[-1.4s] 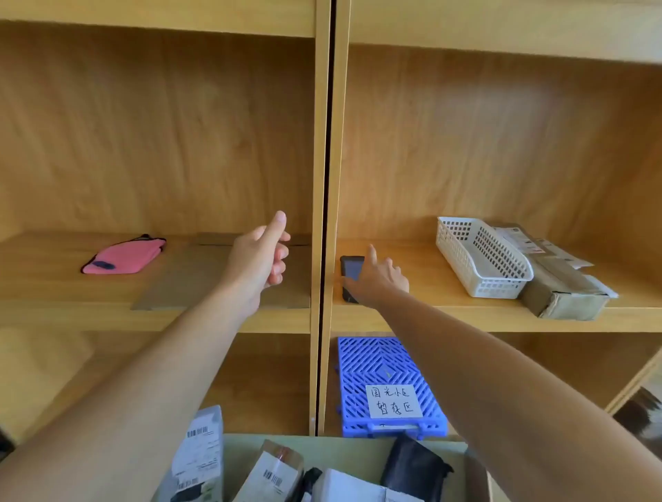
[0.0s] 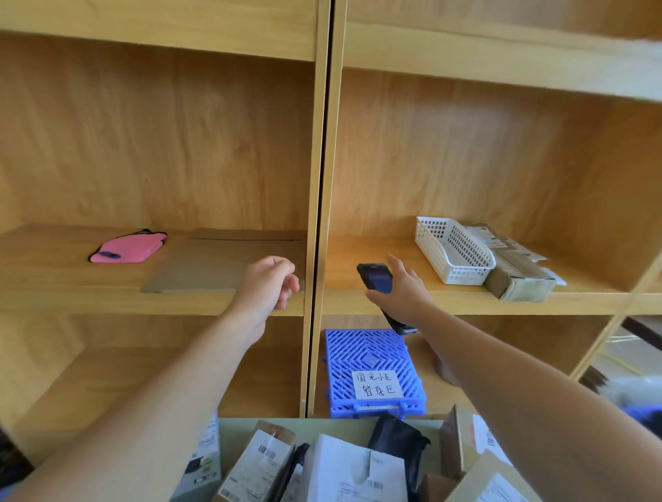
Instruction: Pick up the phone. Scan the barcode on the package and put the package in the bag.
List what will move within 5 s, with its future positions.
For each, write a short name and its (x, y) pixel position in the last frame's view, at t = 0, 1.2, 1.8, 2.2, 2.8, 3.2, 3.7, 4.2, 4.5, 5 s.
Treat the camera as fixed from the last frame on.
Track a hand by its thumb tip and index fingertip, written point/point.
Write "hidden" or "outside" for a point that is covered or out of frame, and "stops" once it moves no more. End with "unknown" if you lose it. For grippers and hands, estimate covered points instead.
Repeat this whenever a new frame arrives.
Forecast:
black phone: (385, 295) outside (430, 491) (395, 492) (308, 462) (192, 462) outside outside outside outside
white cardboard box: (354, 474) outside (304, 427) (272, 410) (230, 441) (115, 497) outside outside outside outside
left hand: (288, 263)/(298, 268) outside (302, 476)/(271, 448) (275, 469)/(231, 435) (185, 499)/(162, 492) outside outside outside outside outside
right hand: (368, 291)/(390, 255) outside/(451, 441) outside/(408, 427) outside/(372, 435) (284, 483)/(309, 400) (155, 481)/(195, 393) outside/(21, 456) outside/(24, 472) outside/(38, 465) outside/(61, 447)

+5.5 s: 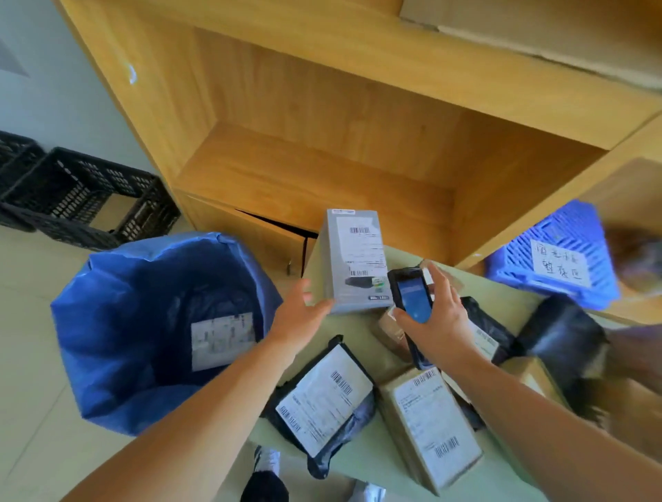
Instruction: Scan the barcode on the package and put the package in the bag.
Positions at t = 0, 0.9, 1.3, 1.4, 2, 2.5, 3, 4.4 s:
black phone: (416, 311) (444, 324) (431, 309) (430, 308) (392, 304) (255, 298) (239, 273) (435, 378)
grey product box: (350, 261) (357, 263) (362, 257) (360, 253) (296, 259) (196, 311) (197, 309) (215, 297)
black plastic mailer with white label: (323, 402) (323, 402) (323, 402) (323, 402) (323, 402) (323, 402) (323, 402) (339, 399)
left hand: (335, 296)/(311, 278) (359, 288)/(348, 277) (349, 289)/(341, 266) (347, 287)/(338, 262) (294, 296)/(287, 284) (178, 338)/(174, 347) (187, 346)/(162, 331) (356, 401)/(323, 346)
right hand: (393, 309)/(431, 263) (425, 320)/(466, 281) (413, 306)/(444, 257) (412, 305)/(442, 253) (373, 302)/(411, 243) (230, 301)/(261, 234) (218, 277)/(242, 212) (418, 384)/(454, 325)

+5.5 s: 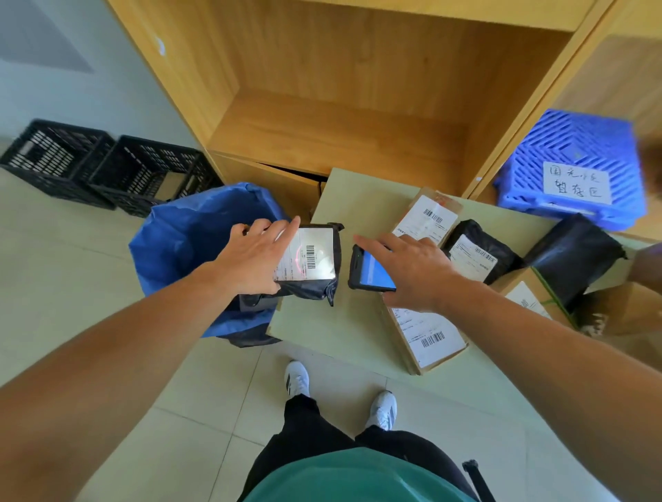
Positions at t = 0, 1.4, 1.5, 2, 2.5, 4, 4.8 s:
black phone: (381, 271) (244, 226) (250, 220) (282, 209) (414, 202) outside outside
black plastic mailer with white label: (305, 259) (227, 240) (228, 232) (256, 248) stops
brown cardboard box with white label: (631, 331) (631, 331) (631, 331) (631, 331) (631, 331) outside outside
left hand: (279, 291)/(295, 217) (199, 260)/(185, 201) (199, 246)/(185, 189) (213, 231)/(206, 184) (351, 195)/(358, 138) outside outside/(652, 197)
right hand: (381, 298)/(357, 231) (244, 245)/(234, 189) (250, 238)/(241, 184) (279, 230)/(274, 170) (399, 229)/(428, 147) outside outside

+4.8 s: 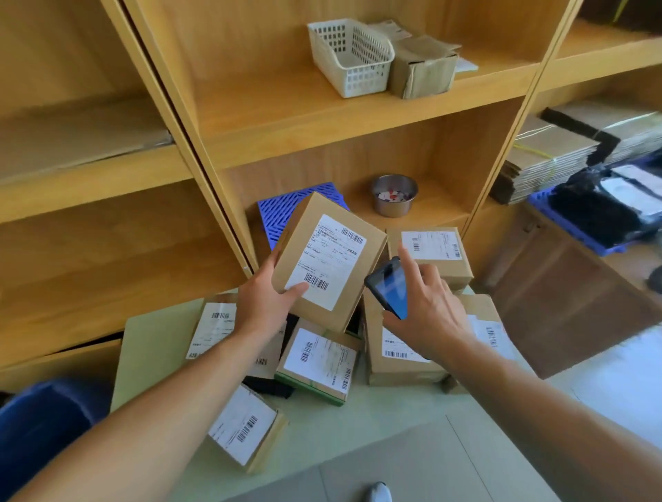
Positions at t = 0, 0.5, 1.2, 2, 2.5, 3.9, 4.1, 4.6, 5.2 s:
black phone: (394, 291) (140, 337) outside outside (120, 347) (470, 372) (464, 365) (456, 354) (467, 361)
brown cardboard box with white label: (328, 261) (184, 321) outside outside stops
brown cardboard box with white label: (398, 347) (398, 347) (398, 347) (398, 347) (398, 347) (397, 334) (398, 338) (403, 343) (403, 332)
left hand: (306, 282)/(282, 250) (94, 369)/(69, 350) outside outside (67, 364)/(44, 344) (393, 319)/(375, 282) (391, 313)/(377, 290) (394, 312)/(385, 290) (395, 303)/(390, 279)
right hand: (382, 312)/(405, 242) (141, 361)/(128, 286) outside outside (117, 376)/(114, 300) (456, 392)/(481, 332) (452, 385)/(476, 325) (444, 374)/(466, 314) (458, 384)/(474, 318)

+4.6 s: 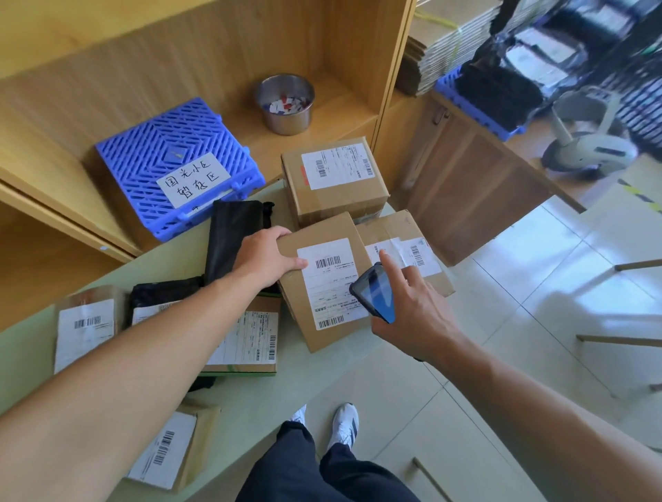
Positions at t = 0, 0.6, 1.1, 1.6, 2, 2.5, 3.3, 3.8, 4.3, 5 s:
black phone: (380, 297) (392, 307) (295, 287) outside outside outside outside (126, 339) (416, 299) (442, 304)
brown cardboard box with white label: (329, 279) (329, 272) (255, 268) outside outside outside stops
flat taped brown box with white labels: (408, 254) (408, 254) (408, 254) (408, 254) (408, 254) (408, 254) (408, 254) (408, 254) (408, 254) (392, 262)
left hand: (306, 262)/(291, 236) (303, 256)/(292, 226) (190, 279)/(164, 243) outside outside outside outside outside (342, 282)/(326, 243) (381, 243)/(357, 225)
right hand: (371, 321)/(385, 250) (385, 334)/(393, 256) (286, 317)/(295, 222) outside outside outside outside (128, 374)/(101, 265) (396, 321)/(446, 241) (427, 316)/(466, 263)

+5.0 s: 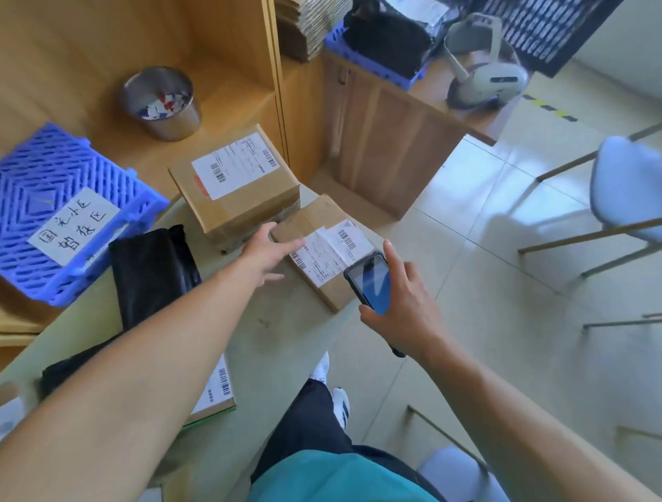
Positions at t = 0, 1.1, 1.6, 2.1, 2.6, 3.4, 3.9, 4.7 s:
black phone: (375, 290) (362, 296) (223, 400) outside outside outside (189, 412) (290, 254)
flat taped brown box with white labels: (327, 249) (304, 249) (128, 356) outside outside hidden hidden hidden
left hand: (305, 239)/(277, 225) (274, 270)/(240, 252) (86, 422)/(18, 433) outside outside outside (72, 448)/(60, 410) (210, 194)/(179, 215)
right hand: (364, 306)/(388, 241) (343, 307)/(371, 237) (202, 431)/(210, 311) outside unknown

